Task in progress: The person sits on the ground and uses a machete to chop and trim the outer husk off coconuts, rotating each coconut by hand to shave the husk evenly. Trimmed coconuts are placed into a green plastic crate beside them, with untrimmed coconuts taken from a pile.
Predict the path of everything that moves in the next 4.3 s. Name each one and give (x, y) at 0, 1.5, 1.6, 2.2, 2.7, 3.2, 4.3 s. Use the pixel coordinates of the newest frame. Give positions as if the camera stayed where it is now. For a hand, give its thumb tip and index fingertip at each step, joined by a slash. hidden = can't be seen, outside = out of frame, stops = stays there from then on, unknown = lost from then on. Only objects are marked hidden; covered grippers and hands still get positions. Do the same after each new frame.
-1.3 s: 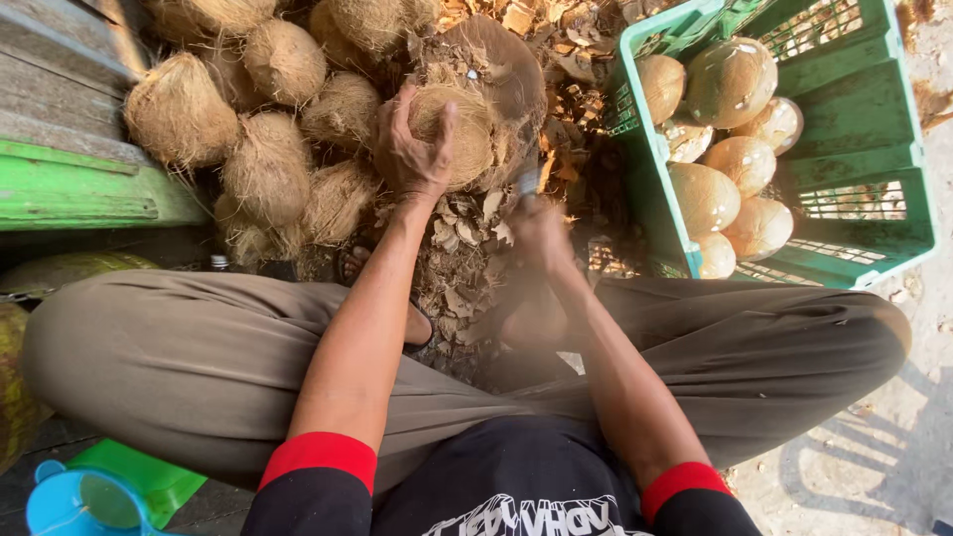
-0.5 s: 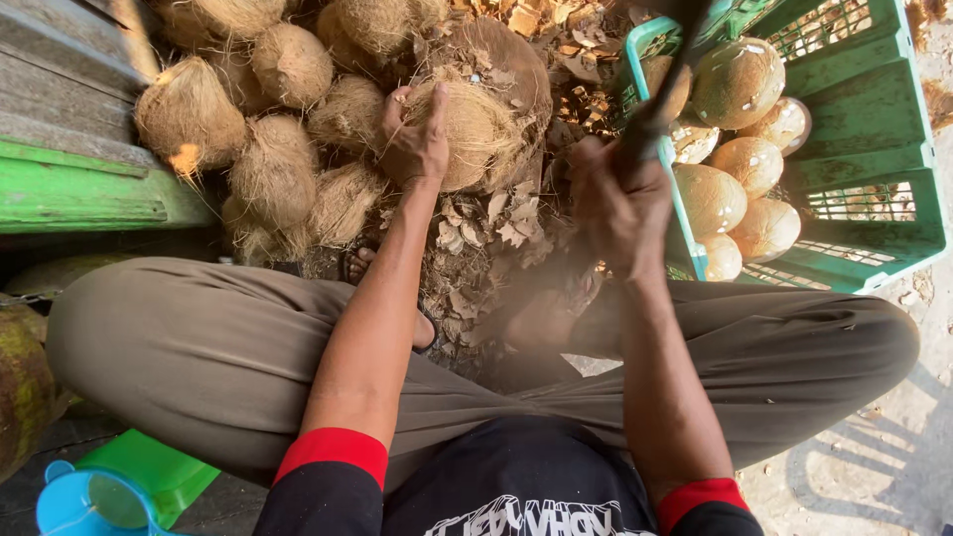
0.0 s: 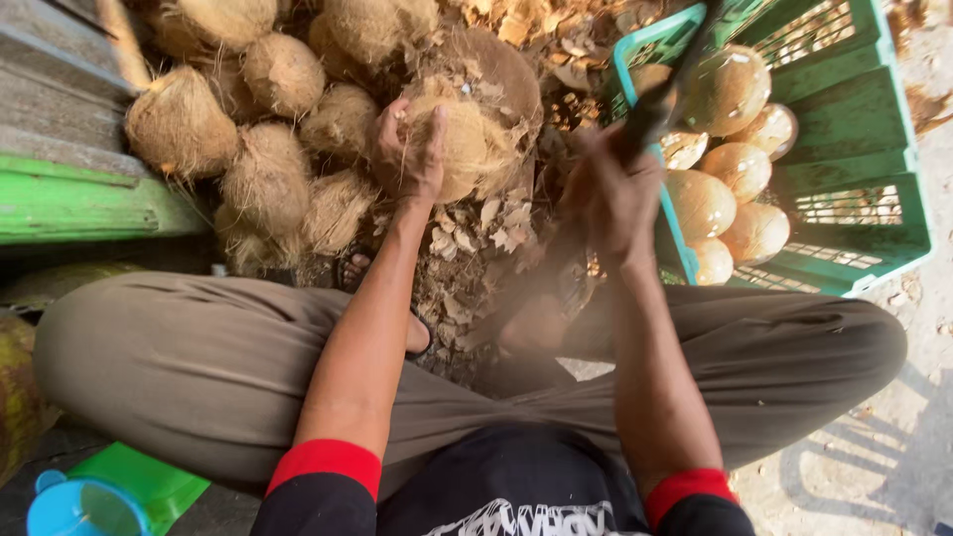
brown fibrous coconut: (451, 143) (448, 142) (445, 138) (427, 138) (405, 148) (402, 145) (426, 116)
wooden-handled hatchet: (643, 127) (610, 128) (561, 172) (501, 199) (517, 167) (515, 167) (498, 154)
left hand: (441, 109)/(410, 102) (434, 110)/(400, 100) (423, 102)/(391, 108) (400, 86)/(393, 107) (387, 105)/(357, 112) (383, 103)/(361, 110) (461, 92)/(404, 69)
right hand: (592, 153)/(589, 178) (557, 153)/(556, 175) (515, 179)/(519, 195) (478, 225)/(487, 230) (489, 194)/(501, 214) (490, 194)/(499, 207) (464, 157)/(462, 157)

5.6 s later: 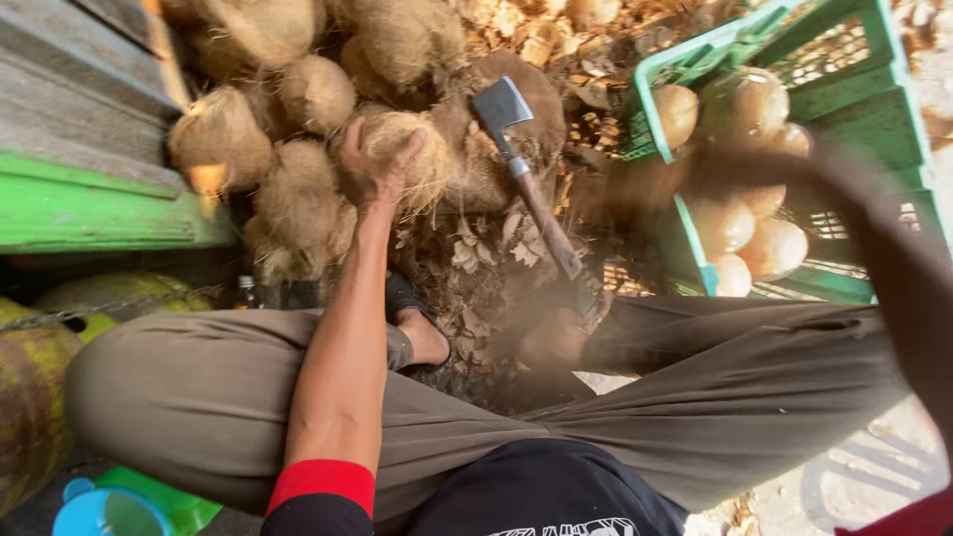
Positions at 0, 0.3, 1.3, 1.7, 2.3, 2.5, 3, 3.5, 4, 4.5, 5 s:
brown fibrous coconut: (399, 158) (442, 163) stops
wooden-handled hatchet: (520, 170) (520, 170) (586, 156) (566, 129) (535, 195) (538, 191) (564, 186) (567, 190) (512, 204) (563, 179) (543, 202)
left hand: (420, 130)/(367, 119) (467, 153)/(411, 107) (436, 118)/(412, 113) (441, 128)/(416, 116) (418, 119)/(406, 119) (420, 104)/(416, 110) (428, 104)/(416, 116) (427, 109)/(422, 125) (437, 117)/(412, 124) stops
right hand: (668, 232)/(666, 223) (610, 87)/(636, 56) (560, 174)/(560, 164) (544, 160)/(549, 154) (519, 224)/(523, 225) (523, 218)/(528, 217) (537, 221)/(539, 225) (529, 218)/(537, 229) (511, 235)/(515, 232) (527, 207)/(527, 214) (511, 219)/(512, 234)

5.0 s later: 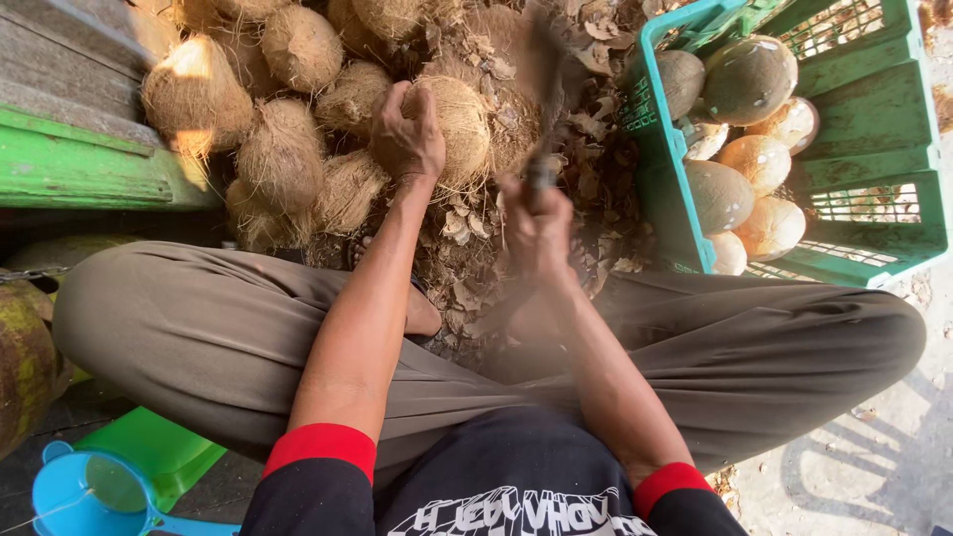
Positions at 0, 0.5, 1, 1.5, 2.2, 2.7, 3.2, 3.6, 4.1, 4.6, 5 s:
brown fibrous coconut: (441, 131) (448, 134) (431, 123) (436, 128) (437, 131) (434, 132) (439, 133) (430, 134) (437, 134) (417, 140) (423, 132)
wooden-handled hatchet: (539, 174) (521, 173) (508, 178) (550, 150) (542, 156) (542, 156) (502, 185) (518, 178) (508, 177) (502, 182) (501, 186)
left hand: (422, 80)/(412, 87) (448, 94)/(422, 91) (432, 90)/(375, 51) (422, 70)/(413, 79) (431, 75)/(418, 82) (417, 78)/(416, 90) (430, 84)/(410, 86) (409, 78)/(399, 85) (437, 83)/(414, 89) (409, 93)/(381, 101) (407, 97)/(388, 83)
right hand: (505, 191)/(506, 207) (510, 206)/(512, 214) (494, 214)/(504, 228) (518, 176)/(522, 199) (514, 175)/(527, 206) (515, 182)/(531, 211) (488, 193)/(503, 221) (508, 210)/(516, 206) (494, 206)/(501, 222) (486, 210)/(503, 221) (483, 213)/(501, 225)

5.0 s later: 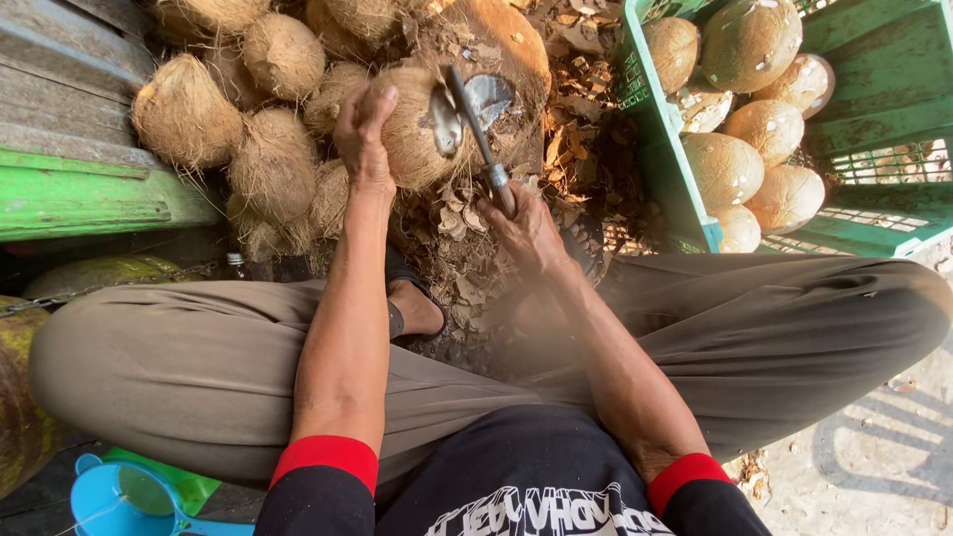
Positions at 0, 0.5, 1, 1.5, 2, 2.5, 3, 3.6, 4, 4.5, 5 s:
wooden-handled hatchet: (497, 177) (531, 146) (554, 141) (500, 158) (498, 157) (562, 125) (557, 140) (500, 166) (498, 164) (524, 157) (498, 163)
left hand: (393, 95)/(376, 82) (387, 73)/(384, 98) (396, 78)/(396, 101) (411, 89)/(406, 108) (419, 100)/(377, 81) (405, 74)/(402, 94) (401, 61)/(399, 85) (408, 81)/(403, 103) (397, 100)/(384, 90) (402, 68)/(391, 88) (417, 78)/(399, 102)
right hand: (481, 205)/(501, 216) (511, 181)/(515, 189) (508, 170)/(513, 193) (491, 190)/(503, 207) (482, 188)/(493, 196) (519, 162)/(526, 187) (506, 160)/(512, 181) (497, 184)/(498, 198) (481, 195)/(497, 210) (493, 182)/(507, 202) (484, 190)/(502, 209)

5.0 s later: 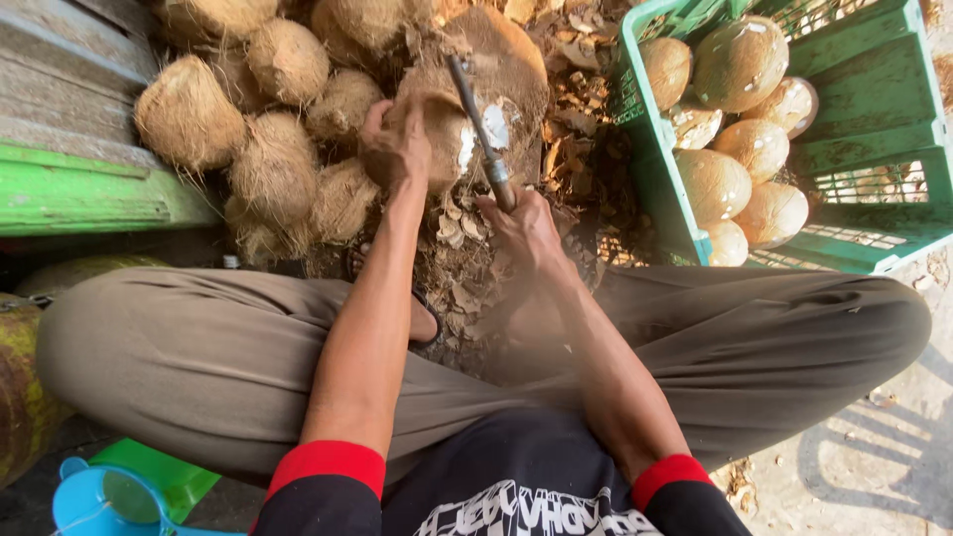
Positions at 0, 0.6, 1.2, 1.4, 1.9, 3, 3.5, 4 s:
brown fibrous coconut: (424, 140) (415, 146) (407, 154) (403, 154) (430, 134) (428, 133) (434, 142) (408, 148)
wooden-handled hatchet: (496, 173) (494, 176) (491, 175) (487, 180) (507, 185) (532, 156) (506, 173) (494, 182)
left hand: (418, 88)/(399, 110) (406, 96)/(385, 113) (422, 115)/(387, 111) (389, 106)/(384, 106) (437, 84)/(407, 78) (415, 77)/(405, 101) (426, 84)/(403, 101) (415, 107)/(360, 112)
right hand: (482, 198)/(499, 218) (480, 213)/(496, 229) (467, 206)/(487, 221) (465, 212)/(486, 224) (495, 207)/(505, 211) (502, 175)/(509, 197) (495, 193)/(509, 218) (468, 212)/(492, 227)

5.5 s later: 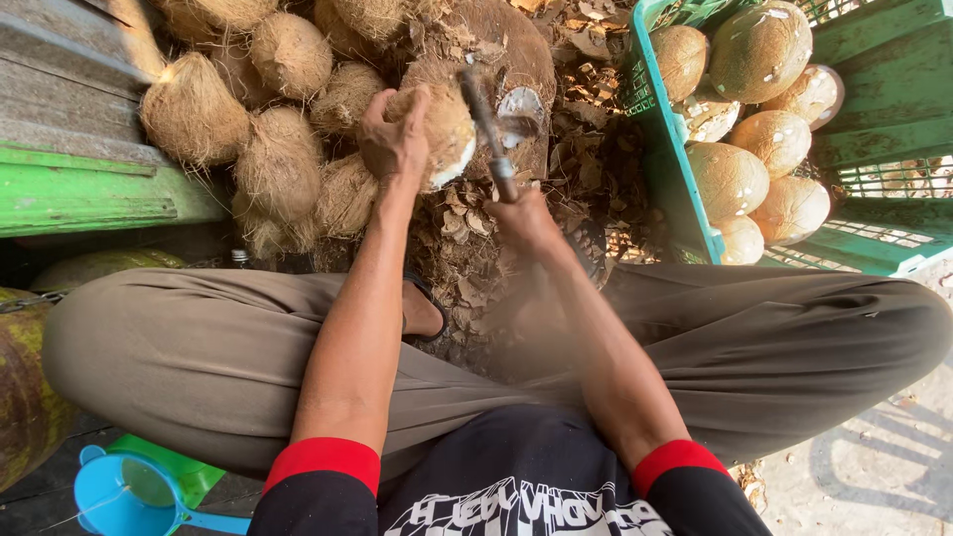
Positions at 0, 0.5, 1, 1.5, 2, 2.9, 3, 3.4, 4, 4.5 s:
brown fibrous coconut: (426, 137) (406, 143) (422, 126) (422, 129) (427, 130) (432, 121) (435, 124) (439, 119) (402, 131) (432, 128)
wooden-handled hatchet: (500, 170) (492, 173) (519, 156) (529, 148) (519, 163) (537, 147) (536, 151) (528, 161) (497, 176) (519, 168)
left hand: (426, 82)/(400, 85) (429, 112)/(355, 105) (421, 90)/(382, 77) (410, 84)/(392, 74) (417, 84)/(393, 78) (428, 84)/(393, 76) (426, 75)/(395, 70) (432, 83)/(403, 76) (412, 95)/(368, 84) (425, 91)/(399, 85)
right hand: (485, 197)/(502, 213) (475, 206)/(495, 217) (505, 186)/(513, 194) (502, 179)/(515, 200) (496, 163)/(512, 191) (506, 172)/(535, 205) (504, 169)/(530, 205) (504, 176)/(513, 198) (478, 202)/(500, 226) (488, 184)/(509, 211)

